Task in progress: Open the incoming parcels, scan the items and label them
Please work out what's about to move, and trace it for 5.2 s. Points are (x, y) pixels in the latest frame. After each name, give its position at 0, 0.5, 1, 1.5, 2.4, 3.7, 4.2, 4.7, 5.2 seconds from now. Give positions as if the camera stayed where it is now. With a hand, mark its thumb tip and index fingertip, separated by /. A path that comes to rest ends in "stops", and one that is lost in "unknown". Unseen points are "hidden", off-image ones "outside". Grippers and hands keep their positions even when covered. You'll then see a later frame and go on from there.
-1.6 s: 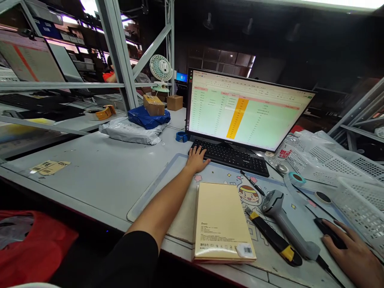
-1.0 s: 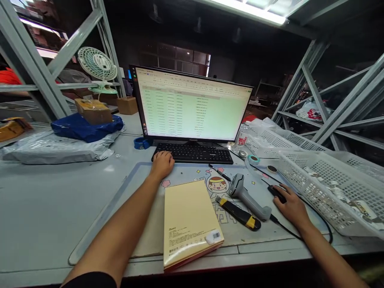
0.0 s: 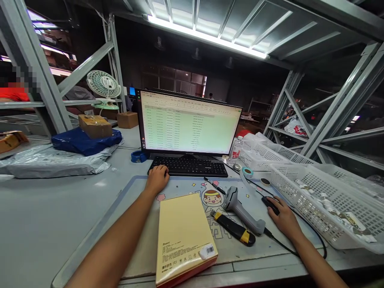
left hand: (166, 173)/(168, 173) (167, 173)/(167, 175) (168, 172)/(167, 175) (169, 172)/(167, 175) (169, 173)/(167, 175) (174, 154)/(176, 157) unknown

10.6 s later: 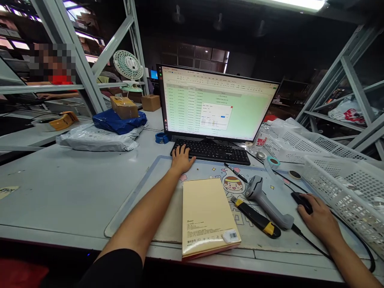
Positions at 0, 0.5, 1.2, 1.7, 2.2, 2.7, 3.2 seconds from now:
black computer mouse: (302, 202) (302, 204) (302, 205) (301, 203) (300, 204) (307, 203) (320, 221)
left hand: (194, 156)/(189, 150) (194, 156)/(189, 150) (194, 157)/(189, 150) (196, 158)/(192, 151) (195, 157)/(191, 149) (202, 207)/(202, 184) (198, 227)/(203, 208)
right hand: (299, 203)/(300, 196) (299, 206)/(299, 197) (299, 207)/(299, 198) (298, 205)/(298, 196) (297, 204)/(296, 196) (305, 197)/(304, 188) (243, 246)/(237, 227)

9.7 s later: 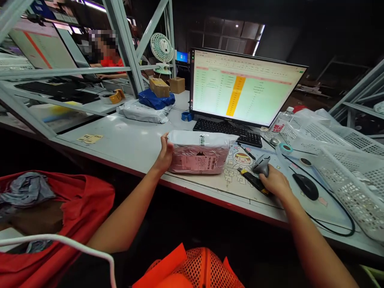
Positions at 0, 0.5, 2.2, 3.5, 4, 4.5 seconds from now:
gray barcode scanner: (263, 168) (259, 195) (266, 157) (274, 176) stops
yellow and black utility knife: (254, 181) (254, 181) (254, 181) (245, 180) (246, 173) (253, 179)
white plastic mailer bag: hidden (199, 153) (198, 166) (197, 167) (201, 170) (202, 170)
right hand: (263, 175)/(267, 170) (261, 203)/(258, 191) (241, 152)/(240, 148) (246, 175)/(235, 176) (245, 172)/(244, 163) (195, 146)/(192, 142)

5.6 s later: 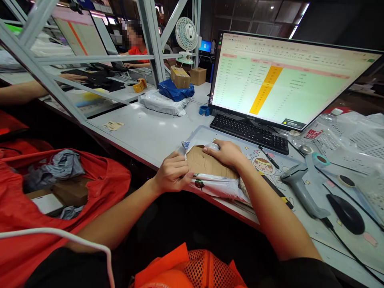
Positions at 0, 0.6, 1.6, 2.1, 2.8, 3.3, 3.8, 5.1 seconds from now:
yellow and black utility knife: (277, 191) (277, 191) (277, 191) (277, 191) (277, 191) (277, 191) (277, 191) (295, 183)
white plastic mailer bag: (215, 182) (189, 158) outside hidden hidden hidden hidden hidden
brown cardboard package: (210, 164) (206, 186) (251, 280) (208, 164) (198, 173) (233, 184) (221, 171) (211, 171)
left hand: (193, 170)/(181, 179) (177, 188)/(185, 191) outside/(211, 234) (189, 179)/(190, 155) (162, 157)/(178, 159) (205, 168)/(199, 173) (195, 151)/(196, 140) (210, 183)/(207, 175)
right hand: (203, 149)/(211, 147) (204, 154)/(202, 158) unknown

